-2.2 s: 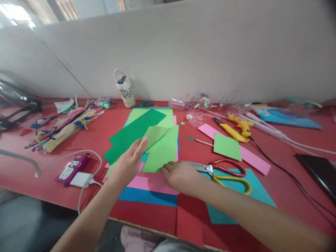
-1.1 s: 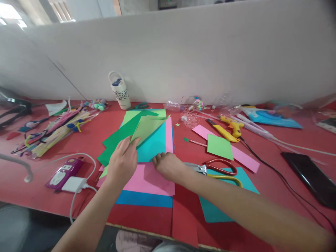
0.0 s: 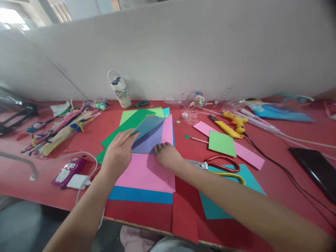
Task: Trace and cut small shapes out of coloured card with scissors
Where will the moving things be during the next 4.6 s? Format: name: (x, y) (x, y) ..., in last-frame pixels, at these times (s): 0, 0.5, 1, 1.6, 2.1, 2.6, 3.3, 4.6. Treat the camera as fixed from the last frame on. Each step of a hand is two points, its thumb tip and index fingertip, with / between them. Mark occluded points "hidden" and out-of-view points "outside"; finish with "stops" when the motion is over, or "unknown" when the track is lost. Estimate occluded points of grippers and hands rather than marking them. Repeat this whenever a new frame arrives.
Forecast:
stack of coloured card sheets: (142, 153) (142, 155) (141, 155) (142, 154) (142, 151) (136, 152) (135, 157) hidden
large purple card sheet: (151, 142) (149, 138) (148, 138) (149, 134) (148, 132) (235, 46) (143, 156) (146, 157)
left hand: (128, 141)/(140, 134) (122, 133)/(134, 126) (118, 132)/(129, 125) (121, 138)/(131, 131) (121, 143)/(130, 134) (134, 162)/(145, 154) (137, 204)/(149, 206) unknown
right hand: (155, 158)/(153, 152) (149, 156)/(146, 150) (152, 153)/(150, 148) (148, 147)/(145, 142) (147, 127)/(148, 125) (246, 72)/(250, 50) (163, 163)/(164, 164) (169, 164)/(170, 159)

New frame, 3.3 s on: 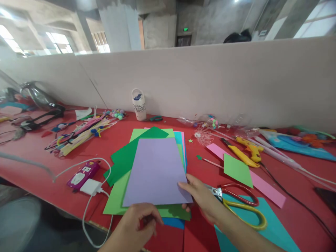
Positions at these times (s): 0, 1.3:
right hand: (177, 182)/(178, 182) (183, 183)/(184, 178)

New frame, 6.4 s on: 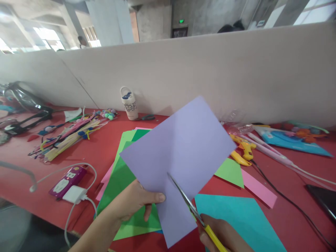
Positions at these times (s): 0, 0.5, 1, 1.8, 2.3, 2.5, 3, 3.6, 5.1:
stack of coloured card sheets: (129, 175) (129, 175) (129, 175) (129, 175) (129, 175) (129, 175) (129, 175) (129, 175) (146, 176)
large purple card sheet: (178, 157) (173, 180) (172, 181) (177, 182) (192, 173) (192, 173) (192, 173) (192, 173) (141, 172)
purple card strip: hidden hidden hidden hidden (157, 216) (154, 209) (178, 184) (257, 190) (262, 195)
red and yellow handled scissors: hidden hidden (189, 217) (181, 208) (179, 201) (190, 196) (179, 210) (175, 196) (233, 220)
left hand: (168, 201)/(166, 195) (163, 192)/(164, 188) (158, 187)/(158, 181) (163, 200)/(165, 195) (154, 199)/(154, 195) (146, 194)/(145, 191) (173, 178)/(165, 186) (178, 201)/(183, 188) (121, 170)/(117, 165)

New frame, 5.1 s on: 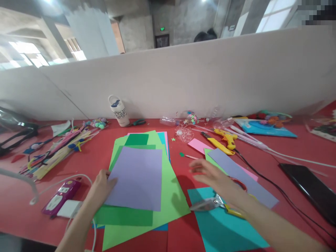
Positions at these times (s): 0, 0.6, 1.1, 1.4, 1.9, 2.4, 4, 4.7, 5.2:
stack of coloured card sheets: (139, 178) (139, 178) (140, 180) (140, 180) (143, 179) (140, 180) (108, 117) (112, 159) (132, 152)
large purple card sheet: (136, 176) (144, 172) (142, 172) (138, 173) (140, 170) (136, 170) (113, 139) (136, 161) (131, 166)
left hand: (116, 177)/(112, 173) (119, 178)/(112, 172) (117, 170)/(115, 173) (118, 167)/(116, 168) (120, 159)/(118, 155) unknown
right hand: (198, 180)/(194, 171) (165, 160)/(164, 162) unknown

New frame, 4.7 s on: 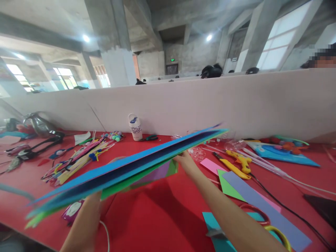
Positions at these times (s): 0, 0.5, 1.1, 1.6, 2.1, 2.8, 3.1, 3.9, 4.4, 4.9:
stack of coloured card sheets: (134, 169) (151, 165) (147, 165) (134, 174) stops
large purple card sheet: (155, 174) (150, 179) (143, 169) (130, 178) stops
purple card strip: (262, 206) (262, 206) (262, 206) (262, 206) (262, 206) (262, 206) (262, 206) (262, 206) (240, 194) (261, 188)
red and yellow handled scissors: (247, 230) (247, 230) (247, 230) (247, 230) (253, 225) (250, 227) (233, 231) (226, 225) (228, 230) (218, 213)
right hand: (167, 151)/(166, 149) (176, 160)/(175, 158) (161, 165)/(160, 164) (159, 173)/(159, 170) (241, 211)/(234, 210) (231, 209)/(224, 212) (235, 216)/(222, 211) (237, 222)/(226, 212) (246, 200)/(236, 183) (267, 186)/(262, 179)

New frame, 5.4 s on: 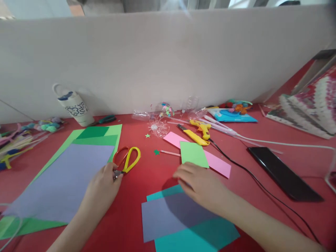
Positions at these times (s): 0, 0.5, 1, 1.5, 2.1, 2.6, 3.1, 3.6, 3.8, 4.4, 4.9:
purple card strip: (181, 214) (181, 214) (186, 209) (183, 201) (184, 188) (195, 183) (194, 176) (192, 178) (190, 176) stops
pink pencil: (171, 153) (168, 147) (211, 150) (190, 181) (187, 184) (199, 173) (186, 171) (191, 167) (191, 170) (196, 171) (205, 180)
teal card sheet: (190, 224) (190, 224) (192, 217) (192, 215) (191, 210) (195, 204) (192, 200) stops
left hand: (119, 173)/(118, 170) (126, 172)/(125, 169) (163, 251)/(172, 200) (156, 214)/(163, 181) (177, 242)/(180, 229) (174, 229)/(181, 221) (167, 221)/(177, 202) (183, 211)/(177, 196) (178, 212)/(177, 198) (186, 217)/(177, 202) (174, 210)/(175, 200)
right hand: (181, 179)/(174, 181) (172, 150)/(171, 153) (202, 155)/(202, 152) (189, 205)/(179, 179) (187, 196)/(178, 186) (195, 178)/(187, 176) (185, 171)/(181, 177) (174, 167)/(175, 172) (173, 169)/(172, 173) (172, 176)/(173, 182) (178, 185)/(175, 186)

